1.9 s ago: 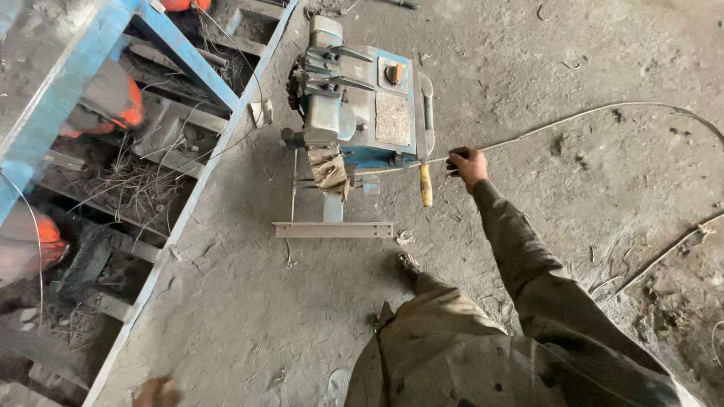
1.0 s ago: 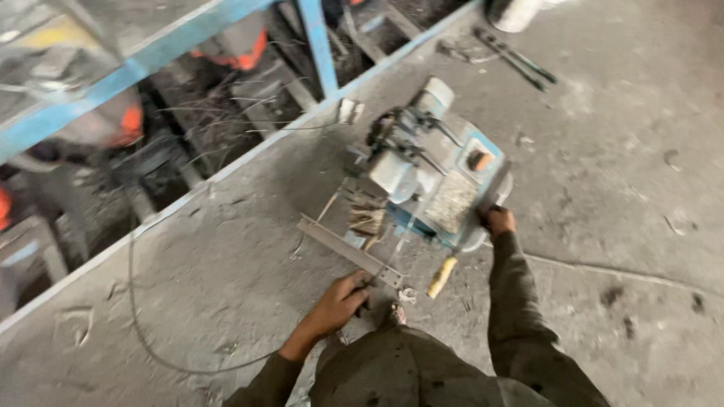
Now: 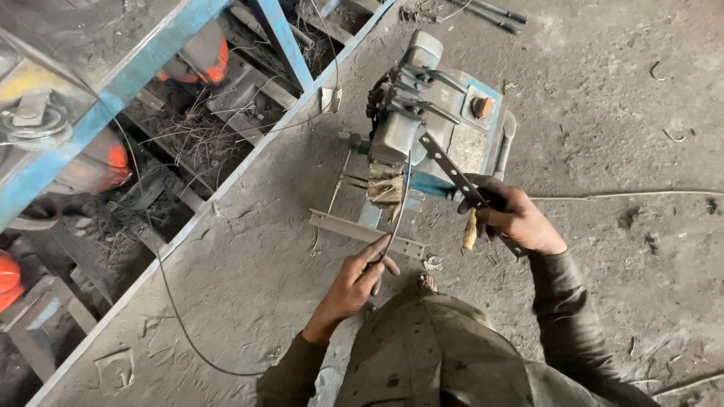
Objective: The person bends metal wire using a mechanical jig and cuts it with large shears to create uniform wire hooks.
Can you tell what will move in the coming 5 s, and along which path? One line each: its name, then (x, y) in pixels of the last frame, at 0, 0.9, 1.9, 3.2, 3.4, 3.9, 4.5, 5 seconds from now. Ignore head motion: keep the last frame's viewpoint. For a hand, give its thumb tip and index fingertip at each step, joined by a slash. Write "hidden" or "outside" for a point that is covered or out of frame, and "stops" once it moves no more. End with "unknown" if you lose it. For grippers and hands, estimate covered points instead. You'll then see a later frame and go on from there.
flat metal bar with holes: (466, 189) (434, 202) (424, 192) (412, 193) (424, 193) (428, 197) (400, 217) (424, 209)
long thick metal wire: (395, 230) (394, 227) (392, 222) (384, 217) (386, 216) (392, 213) (384, 236) (378, 210)
left hand: (382, 267)/(389, 232) (388, 260)/(393, 230) (388, 257)/(389, 227) (377, 246)/(385, 218) (378, 248)/(384, 219) (383, 244)/(389, 215) (386, 237)/(392, 214) (371, 239)/(378, 208)
right hand: (483, 215)/(467, 179) (453, 240)/(439, 197) (447, 226)/(427, 186) (421, 240)/(420, 191) (444, 233)/(429, 190) (443, 234)/(431, 192) (395, 249)/(389, 200) (439, 239)/(419, 184)

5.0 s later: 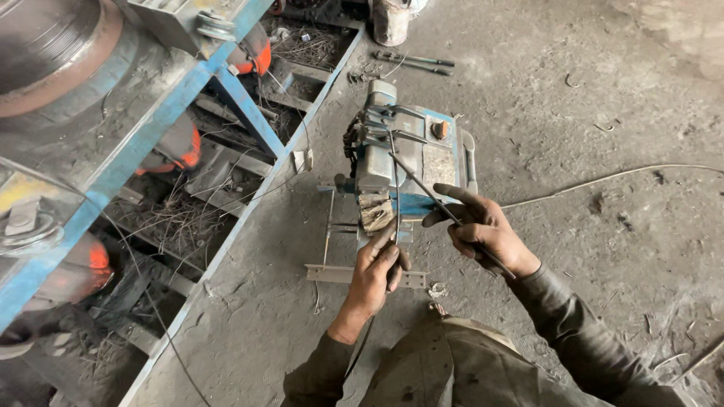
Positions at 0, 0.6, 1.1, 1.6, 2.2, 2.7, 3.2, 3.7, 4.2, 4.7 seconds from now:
flat metal bar with holes: (443, 208) (450, 194) (435, 199) (448, 207) (430, 216) (435, 217) (422, 218) (426, 215) (440, 199) (432, 180)
long thick metal wire: (397, 220) (403, 220) (398, 219) (398, 224) (399, 213) (404, 209) (399, 198) (395, 192) (392, 193) (397, 185)
left hand: (394, 246)/(397, 217) (399, 251)/(402, 220) (396, 249)/(396, 219) (396, 246)/(398, 217) (395, 237)/(398, 210) (402, 225)/(403, 198) (397, 221)/(399, 198) (394, 212)/(398, 189) (387, 220)/(389, 190) (394, 211)/(396, 183)
right hand: (462, 235)/(435, 187) (468, 219)/(440, 174) (445, 228)/(430, 180) (471, 230)/(441, 194) (439, 248)/(431, 202) (450, 249)/(434, 206) (429, 250)/(423, 201) (436, 247)/(427, 203) (453, 226)/(433, 183) (438, 213)/(432, 165)

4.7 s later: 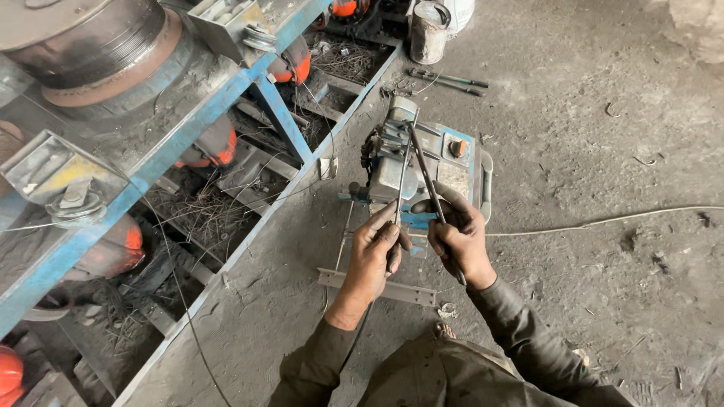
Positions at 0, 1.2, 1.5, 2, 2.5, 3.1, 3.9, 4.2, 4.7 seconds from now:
flat metal bar with holes: (433, 198) (438, 217) (427, 216) (457, 223) (434, 236) (436, 247) (428, 255) (450, 253) (454, 231)
long thick metal wire: (399, 201) (401, 210) (399, 209) (400, 209) (403, 205) (402, 204) (401, 207) (406, 209) (411, 221)
left hand: (395, 225)/(399, 199) (397, 237)/(402, 214) (395, 233)/(400, 213) (392, 234)/(401, 212) (397, 228)/(402, 207) (393, 222)/(401, 206) (396, 222)/(400, 212) (404, 227)/(406, 218) (414, 238)/(412, 229)
right hand: (438, 229)/(435, 184) (445, 249)/(437, 202) (431, 248)/(430, 202) (472, 248)/(449, 209) (438, 269)/(431, 223) (450, 278)/(438, 236) (437, 286)/(427, 241) (461, 283)/(447, 236) (455, 246)/(443, 206)

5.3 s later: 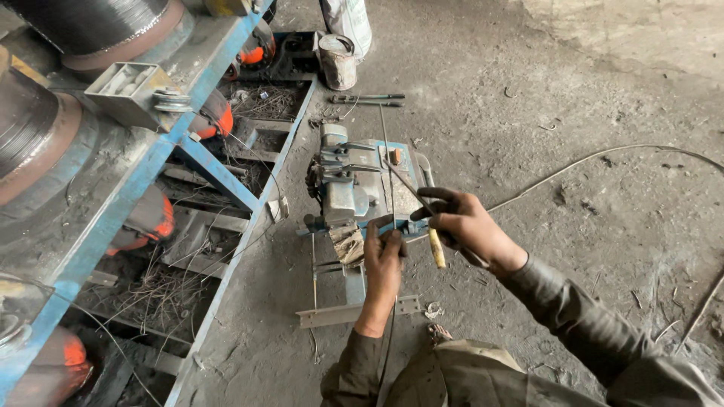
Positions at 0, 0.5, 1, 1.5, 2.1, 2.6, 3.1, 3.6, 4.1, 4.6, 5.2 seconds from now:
flat metal bar with holes: (430, 209) (427, 194) (442, 166) (453, 170) (480, 202) (478, 211) (478, 204) (454, 211) stops
long thick metal wire: (394, 215) (397, 220) (396, 228) (402, 239) (396, 252) (376, 255) (356, 256) (358, 269) (358, 273) (354, 284) (360, 283)
left hand: (396, 231)/(394, 222) (399, 239)/(399, 219) (394, 252)/(396, 227) (402, 268)/(401, 242) (404, 274)/(395, 254) (375, 273)/(368, 255) (356, 274)/(350, 260) (358, 285)/(354, 268) (361, 285)/(356, 267) (355, 298)/(350, 279) (358, 306)/(356, 284)
right hand: (434, 223)/(417, 191) (428, 208)/(422, 174) (451, 182)/(433, 150) (463, 178)/(450, 157) (476, 204)/(481, 186) (474, 209)/(476, 198) (480, 204)/(485, 194) (374, 227)/(362, 202) (369, 222)/(360, 205) (366, 234)/(357, 216) (372, 236)/(363, 218)

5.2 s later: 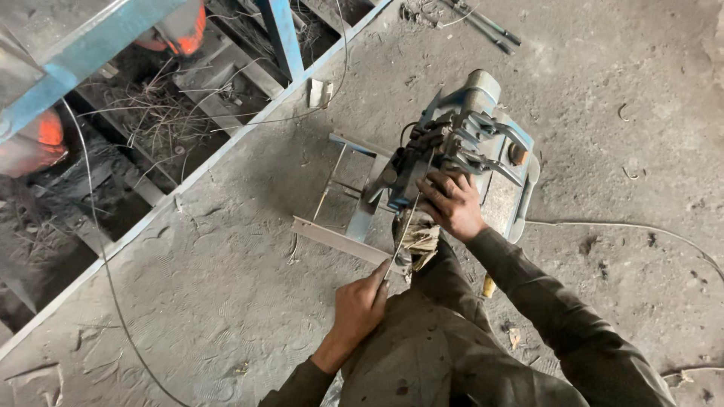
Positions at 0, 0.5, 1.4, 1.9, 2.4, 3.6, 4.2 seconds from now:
long thick metal wire: (394, 258) (396, 256) (401, 244) (402, 237) (400, 213) (386, 215) (384, 197)
left hand: (387, 284)/(388, 258) (386, 288)/(391, 261) (393, 274)/(397, 247) (397, 261)/(400, 235) (391, 233)/(391, 214) (411, 117)/(406, 108) (400, 116)/(398, 100)
right hand: (419, 204)/(419, 180) (425, 209)/(425, 183) (421, 210)/(428, 171) (424, 196)/(430, 160) (423, 181)/(429, 148) (431, 102)/(437, 94) (419, 97)/(426, 90)

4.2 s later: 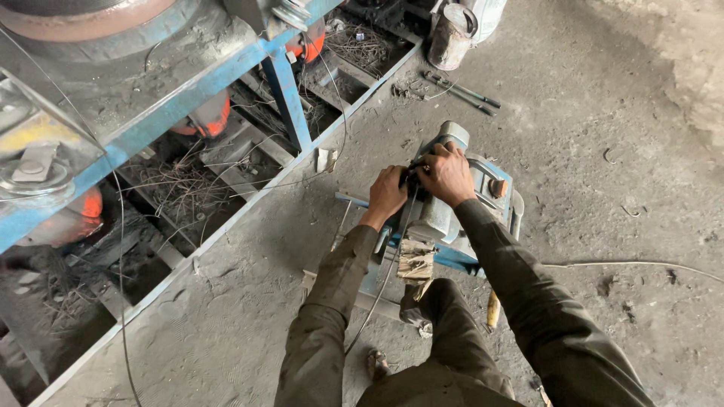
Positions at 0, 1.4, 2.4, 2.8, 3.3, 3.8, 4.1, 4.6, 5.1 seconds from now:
long thick metal wire: (394, 258) (377, 267) (312, 237) (312, 237) (312, 237) (312, 237) (312, 237) hidden hidden
thin curved metal wire: (345, 124) (345, 124) (345, 124) (345, 124) (345, 124) (345, 124) (345, 124) (315, 124) (334, 127)
left hand: (405, 184)/(404, 170) (392, 182)/(390, 175) (319, 207)/(313, 197) (503, 118)/(493, 114) (596, 81)/(592, 80) (502, 88)/(492, 90) (435, 78)/(424, 81) (331, 97)/(308, 119) (347, 98)/(343, 106)
right hand: (419, 169)/(425, 163) (406, 168)/(411, 161) (519, 200)/(513, 191) (590, 244)/(584, 243) (600, 171)/(597, 177) (573, 103)/(574, 110) (547, 73)/(545, 79) (486, 66)/(487, 71) (444, 86)/(438, 87)

